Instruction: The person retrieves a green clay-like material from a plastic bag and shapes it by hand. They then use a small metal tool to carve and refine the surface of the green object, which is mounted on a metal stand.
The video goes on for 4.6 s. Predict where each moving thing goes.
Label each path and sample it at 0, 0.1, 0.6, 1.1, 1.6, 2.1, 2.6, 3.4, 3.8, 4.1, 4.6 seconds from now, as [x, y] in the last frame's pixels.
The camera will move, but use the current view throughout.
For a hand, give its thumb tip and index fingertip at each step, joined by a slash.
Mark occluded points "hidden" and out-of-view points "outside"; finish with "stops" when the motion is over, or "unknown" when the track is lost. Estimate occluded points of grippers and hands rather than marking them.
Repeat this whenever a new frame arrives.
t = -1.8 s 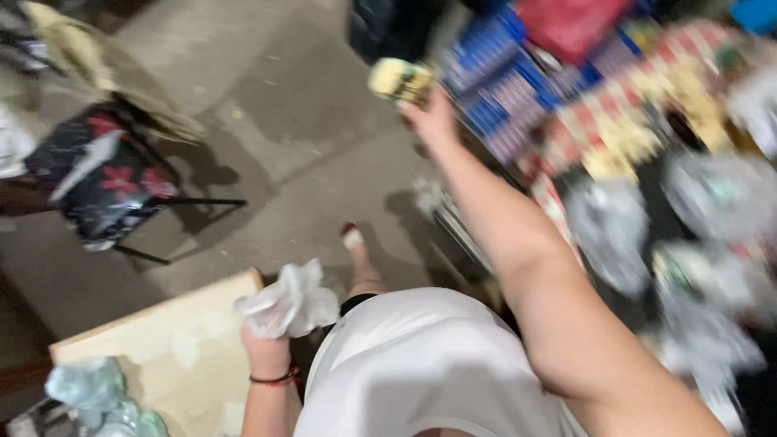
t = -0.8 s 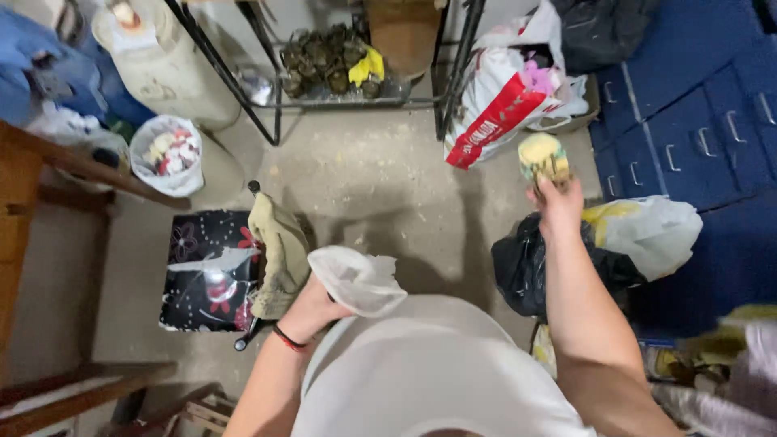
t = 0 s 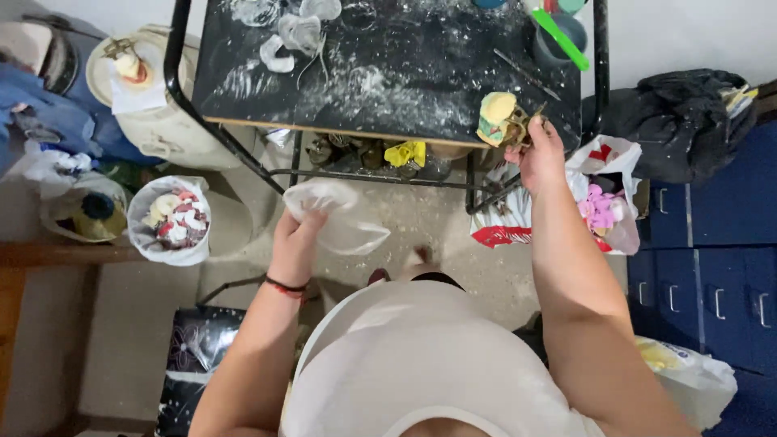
metal articulator with green and yellow dental cast: [507, 124] [502, 119] [514, 110] [512, 101] [512, 101] [512, 101] [512, 101] [512, 101] [512, 101] [512, 101] [510, 88]
translucent plastic bag: [335, 215] [350, 171] [422, 32] outside [382, 14] outside [390, 2] [405, 4] outside outside outside
green and yellow upper dental cast: [497, 110] [491, 108] [497, 108] [499, 91] [499, 91] [499, 91] [499, 91] [499, 91] [499, 91] [499, 91] [491, 93]
left hand: [324, 215]/[316, 196] [338, 183]/[330, 164] [393, 86]/[389, 76] [403, 76]/[412, 64] [361, 75]/[373, 53] [379, 94]/[387, 71] [367, 81]/[377, 71] [373, 95]/[382, 71] [390, 75]/[381, 58] [399, 83]/[393, 68] [468, 117]/[505, 73]
right hand: [534, 115]/[529, 122] [530, 106]/[525, 114] [528, 99]/[526, 105] [409, 87]/[402, 84] [397, 106]/[430, 114] [401, 78]/[398, 75] [399, 112]/[390, 96] [395, 80]/[408, 67] [439, 79]/[434, 60] [509, 128]/[545, 115] [518, 95]/[536, 84]

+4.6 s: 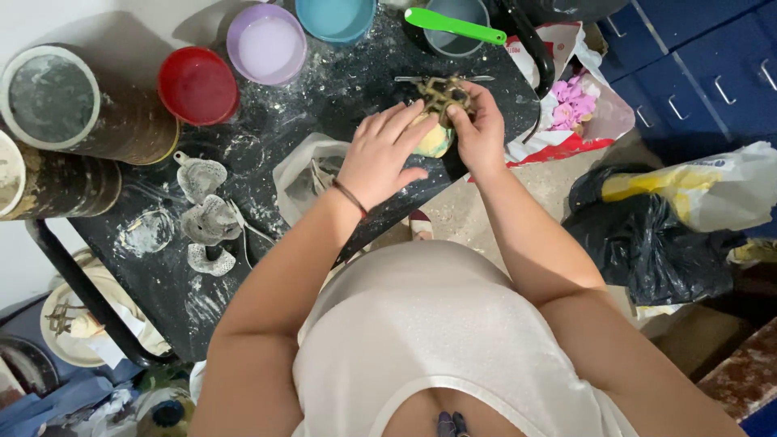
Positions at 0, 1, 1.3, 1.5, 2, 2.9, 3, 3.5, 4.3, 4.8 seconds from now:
metal articulator with green and yellow dental cast: [442, 112] [416, 128] [416, 133] [412, 131] [442, 119] [444, 115] [442, 116] [429, 145] [391, 35] [336, 4]
translucent plastic bag: [308, 177] [308, 177] [308, 177] [308, 177] [308, 177] [348, 177] [284, 187] stops
green and yellow upper dental cast: [430, 136] [400, 123] [385, 118] [375, 119] [313, 177] hidden hidden hidden [304, 174] [304, 174]
pink denture: hidden hidden [407, 156] [406, 156] [447, 146] [443, 143] [438, 143] [434, 165] [347, 178] [346, 180]
left hand: [426, 177]/[434, 117] [409, 134]/[405, 110] [386, 120]/[395, 100] [371, 121]/[391, 99] [313, 158]/[339, 166] [349, 145]/[345, 131] [360, 138]/[365, 122] [408, 190]/[415, 179] [341, 190]/[345, 180] [343, 190]/[346, 195]
right hand: [452, 107]/[462, 84] [426, 90]/[405, 87] [428, 89]/[403, 88] [424, 92]/[403, 88] [481, 74]/[456, 69] [518, 62]/[483, 47] [510, 61]/[479, 45] [459, 78]/[424, 74] [405, 2]/[414, 5] outside

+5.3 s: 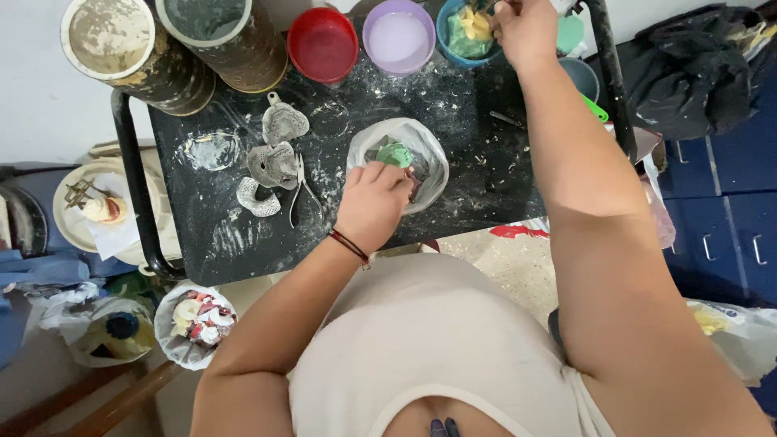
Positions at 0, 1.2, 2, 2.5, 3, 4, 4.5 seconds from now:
translucent plastic bag: [399, 160] [438, 172] [625, 294] outside outside outside outside
green and yellow upper dental cast: [392, 155] [398, 162] [546, 222] [739, 271] outside outside outside
left hand: [400, 191]/[406, 185] [374, 173]/[386, 137] [483, 212]/[530, 206] [694, 326]/[748, 328] outside outside outside
right hand: [502, 5]/outside [450, 177]/[449, 163] [588, 287]/[592, 279] outside outside outside outside

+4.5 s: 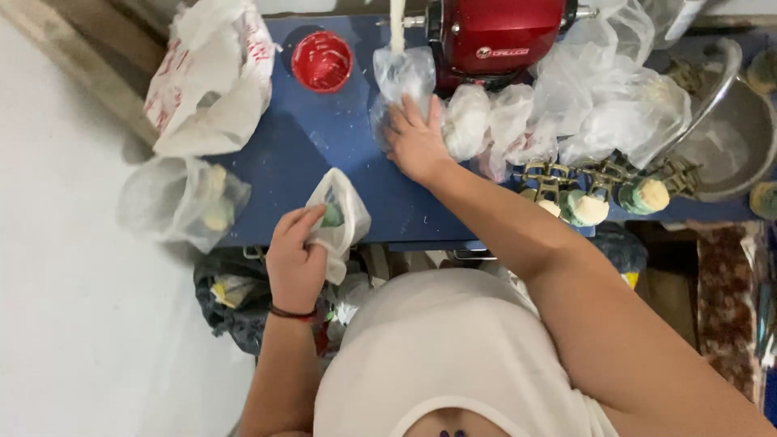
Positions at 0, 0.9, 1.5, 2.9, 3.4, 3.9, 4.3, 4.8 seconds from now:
translucent plastic bag: [338, 221] [415, 73] [409, 83] hidden hidden hidden hidden hidden
crumpled clear plastic bag: [402, 92] [456, 82] [455, 79] hidden hidden hidden hidden hidden
left hand: [306, 248]/[321, 205] [395, 84]/[411, 55] [387, 94]/[406, 69] outside outside outside outside outside
right hand: [390, 156]/[387, 129] [444, 118]/[453, 107] [444, 127]/[448, 104] outside outside outside outside outside

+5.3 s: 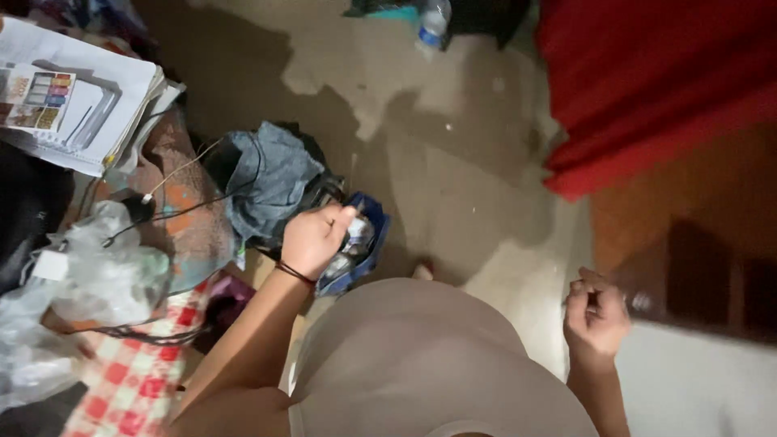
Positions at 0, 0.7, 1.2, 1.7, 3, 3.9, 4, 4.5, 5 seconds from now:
left hand: [349, 212]/[335, 234] [348, 65]/[342, 42] outside outside outside outside outside outside outside
right hand: [582, 285]/[583, 282] outside outside outside outside outside outside outside outside

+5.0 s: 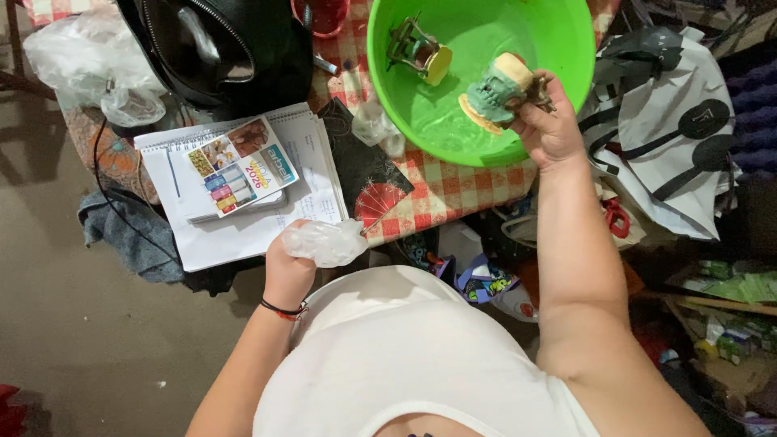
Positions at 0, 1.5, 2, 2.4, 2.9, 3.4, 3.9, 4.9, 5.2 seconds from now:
small crumpled white plastic bag: [325, 243] [316, 253] [303, 276] [219, 350] outside outside outside outside outside
metal articulator with two green and yellow dental casts: [505, 93] [513, 85] [527, 84] [536, 68] [87, 221] outside outside hidden hidden
left hand: [321, 243]/[324, 236] [306, 262]/[316, 246] [298, 281]/[304, 271] [214, 358]/[211, 344] outside outside outside outside outside
right hand: [521, 105]/[534, 79] [520, 108]/[541, 106] [522, 107]/[565, 86] [529, 97]/[543, 84] [136, 238]/[106, 218] outside outside unknown

